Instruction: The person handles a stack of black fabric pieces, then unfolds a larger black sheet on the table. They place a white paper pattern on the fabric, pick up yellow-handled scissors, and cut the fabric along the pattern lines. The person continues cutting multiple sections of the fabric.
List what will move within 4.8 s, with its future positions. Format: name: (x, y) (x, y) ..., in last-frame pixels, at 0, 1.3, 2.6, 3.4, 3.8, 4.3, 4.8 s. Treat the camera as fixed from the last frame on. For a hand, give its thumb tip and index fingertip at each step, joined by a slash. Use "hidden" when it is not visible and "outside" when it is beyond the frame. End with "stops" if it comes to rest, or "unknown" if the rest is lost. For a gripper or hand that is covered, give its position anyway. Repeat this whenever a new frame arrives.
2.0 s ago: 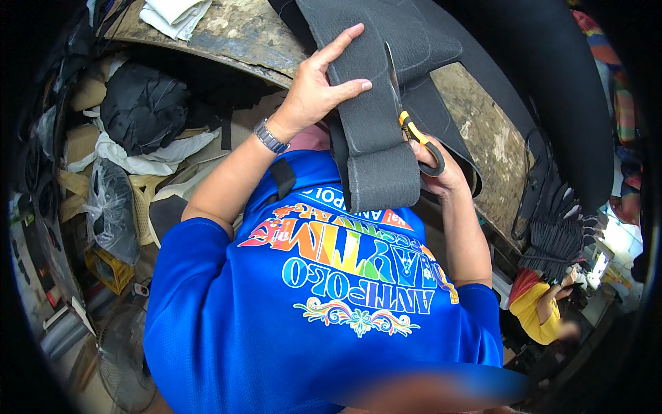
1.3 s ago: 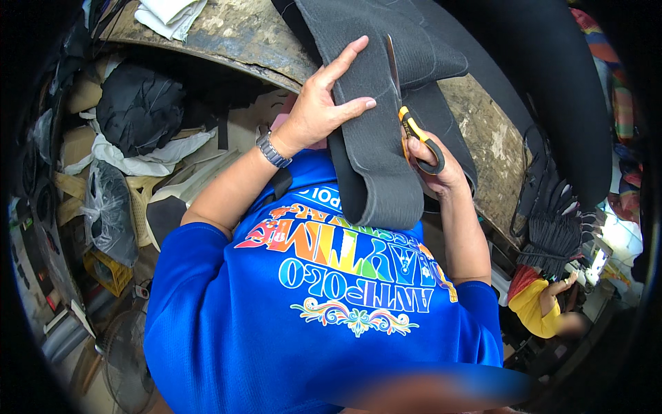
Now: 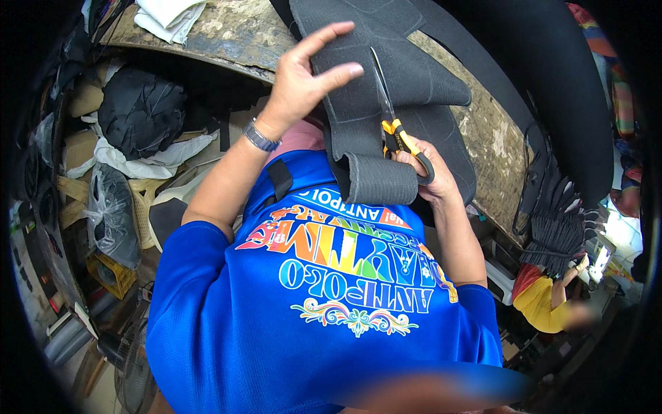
yellow-handled scissors: (394, 124) (395, 124) hidden (500, 156) (419, 158) (416, 175) (418, 171)
large black fabric sheet with chalk outlines: (403, 81) (402, 96) (518, 146) (442, 52) (449, 95) (435, 105) (436, 110)
left hand: (361, 77)/(353, 27) (371, 107)/(355, 36) (440, 157)/(481, 106) (336, 15)/outside (393, 103)/(392, 52) (402, 115)/(412, 73) (407, 138)/(413, 75)
right hand: (392, 151)/(390, 151) (395, 151)/(388, 152) (628, 140)/(622, 125) (473, 164)/(478, 163) (402, 183)/(411, 183) (414, 205)/(405, 202) (415, 197)/(406, 196)

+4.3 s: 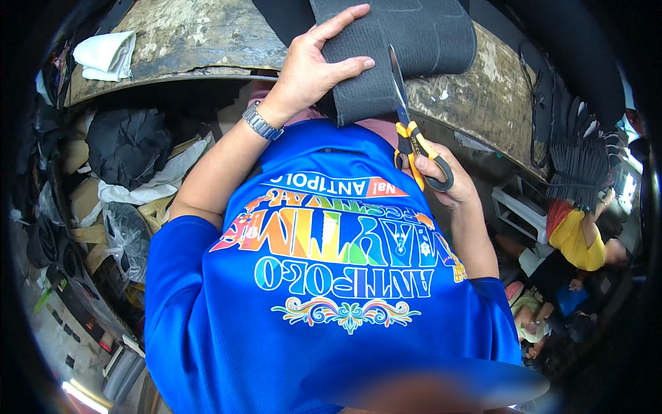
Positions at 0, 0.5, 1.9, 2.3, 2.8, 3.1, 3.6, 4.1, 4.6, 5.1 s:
yellow-handled scissors: (407, 126) (407, 121) (411, 130) (415, 129) (417, 130) (418, 125) (418, 121) (418, 122) (424, 140) (427, 133)
large black fabric sheet with chalk outlines: (403, 41) (407, 47) (412, 54) (413, 57) (413, 58) (419, 57) (420, 57) (418, 53) (422, 50) (421, 48)
left hand: (368, 64)/(365, 14) (383, 87)/(366, 15) (379, 82)/(365, 19) (382, 91)/(366, 24) (376, 67)/(359, 18) (375, 72)/(361, 12) (377, 82)/(362, 16) (363, 39)/(350, 2) (376, 58)/outside (376, 69)/(355, 1)
right hand: (411, 161)/(402, 159) (409, 151)/(401, 152) (410, 136)/(400, 155) (408, 136)/(402, 156) (404, 130)/(404, 148) (406, 123)/(399, 144) (408, 120)/(402, 142) (401, 122)/(400, 139) (413, 120)/(401, 134) (411, 116)/(399, 125)

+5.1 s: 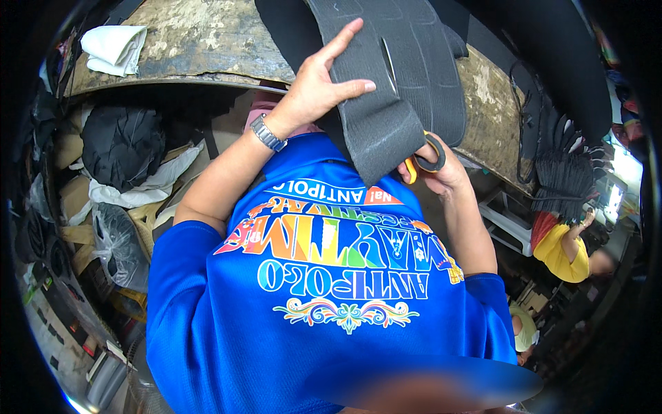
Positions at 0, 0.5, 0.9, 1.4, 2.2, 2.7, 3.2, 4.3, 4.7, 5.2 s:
yellow-handled scissors: (420, 151) (397, 108) (397, 110) (395, 103) (390, 102) (390, 95) (386, 95) (485, 18) outside (487, 76)
large black fabric sheet with chalk outlines: (419, 70) (414, 68) (420, 73) (419, 73) (420, 76) (418, 77) (412, 71) (391, 7) stops
long black fabric strip: (383, 137) (381, 148) (384, 156) (379, 155) (380, 160) (376, 155) (370, 153) (430, 80) (318, 70) outside
left hand: (376, 89)/(361, 21) (358, 61)/(346, 16) (366, 79)/(354, 21) (367, 88)/(354, 29) (356, 69)/(342, 12) (364, 83)/(348, 19) (356, 74)/(342, 23) (360, 172)/(358, 56) (347, 68)/(349, 52) unknown
right hand: (406, 134)/(393, 143) (399, 133)/(386, 135) (403, 134)/(381, 133) (402, 123)/(380, 131) (396, 124)/(379, 126) (392, 116)/(385, 125) (384, 116)/(374, 118) (449, 24)/(433, 20) (352, 12)/(364, 3) (448, 82)/(457, 79)

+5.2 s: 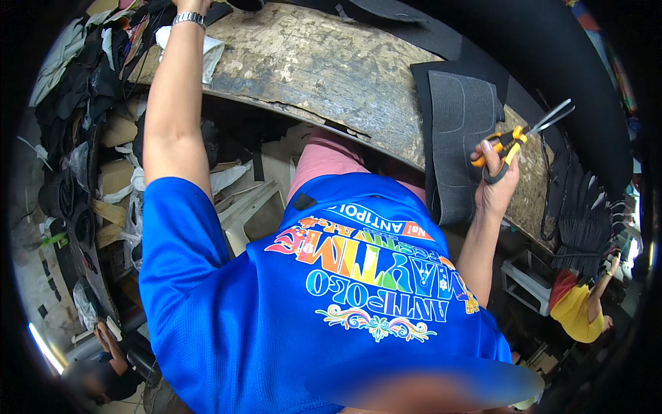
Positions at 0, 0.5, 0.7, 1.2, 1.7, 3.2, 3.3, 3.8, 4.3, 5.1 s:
yellow-handled scissors: (517, 138) (508, 174) (540, 176) (585, 181) (440, 156) (450, 145) (445, 151) (426, 153) (439, 149) (440, 189)
large black fabric sheet with chalk outlines: (457, 135) (455, 147) (461, 144) (476, 131) (432, 109) (487, 93) (489, 97) (416, 99) (436, 107) (421, 102)
long black fabric strip: (243, 5) (255, 24) stops
left hand: outside (408, 191)/(416, 181) (421, 217)/(426, 189) (458, 89)/(463, 53) (398, 75)/(376, 43) (462, 94)/(428, 31) (455, 77)/(443, 28) (399, 71)/(370, 31) (404, 127)/(411, 88) (415, 118)/(420, 87)
right hand: (483, 142)/(491, 140) (487, 193)/(496, 188) (515, 184)/(519, 173) (577, 169)/(576, 158) (429, 167)/(427, 174) (426, 166)/(439, 164) (424, 173)/(439, 171) (419, 168)/(419, 178) (426, 169)/(423, 169) (437, 213)/(430, 209)

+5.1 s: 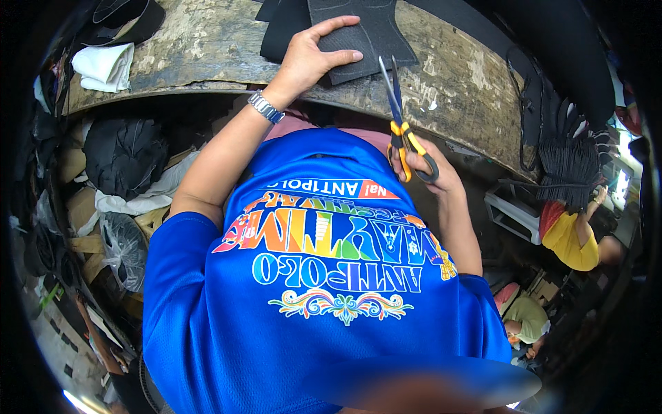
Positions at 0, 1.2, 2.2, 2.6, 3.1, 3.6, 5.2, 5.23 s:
yellow-handled scissors: (400, 128) (395, 126) (396, 118) (398, 108) (397, 106) (394, 103) (385, 94) (384, 95)
large black fabric sheet with chalk outlines: (362, 39) (377, 56) (382, 62) (383, 68) (382, 59) (380, 52) (367, 51) (368, 51)
left hand: (357, 57)/(358, 24) (377, 85)/(367, 36) (379, 86)/(370, 27) (382, 99)/(374, 41) (382, 68)/(373, 7) (377, 79)/(363, 14) (370, 86)/(365, 30) (368, 79)/(361, 24)
right hand: (402, 155)/(394, 152) (388, 146)/(389, 154) (387, 135)/(386, 147) (391, 124)/(386, 133) (389, 125)/(386, 131) (385, 123)/(382, 130) (377, 113)/(377, 125) (377, 115)/(378, 127)

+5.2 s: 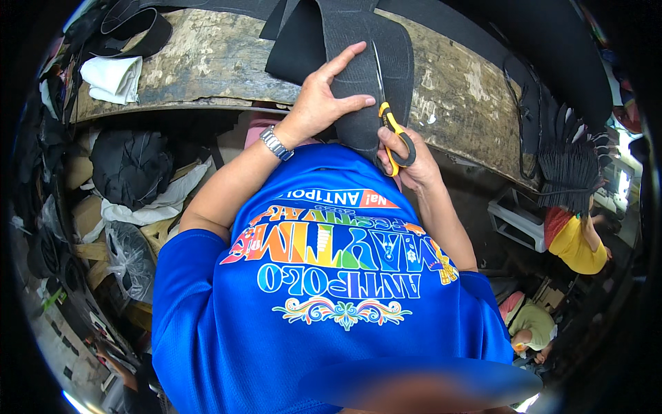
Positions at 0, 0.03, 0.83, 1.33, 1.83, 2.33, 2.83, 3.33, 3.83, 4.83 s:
yellow-handled scissors: (385, 110) (384, 110) (378, 113) (388, 105) (392, 106) (386, 120) (391, 114) (391, 132) (392, 132) (396, 134)
large black fabric sheet with chalk outlines: (367, 67) (368, 68) (361, 65) (367, 66) (393, 50) (380, 67) (381, 73) (377, 84) (380, 85) hidden
left hand: (371, 102)/(364, 47) (369, 95)/(361, 41) (361, 86)/(348, 26) (369, 70)/(352, 12) (370, 43)/outside (371, 91)/(359, 31) (373, 107)/(367, 45) (361, 78)/(354, 16) (365, 99)/(353, 23) unknown
right hand: (378, 128)/(379, 140) (378, 130)/(379, 141) (375, 131)/(374, 148) (377, 124)/(381, 134) (377, 138)/(389, 132) (381, 143)/(378, 144) (383, 135)/(380, 142) (387, 154)/(384, 161) stops

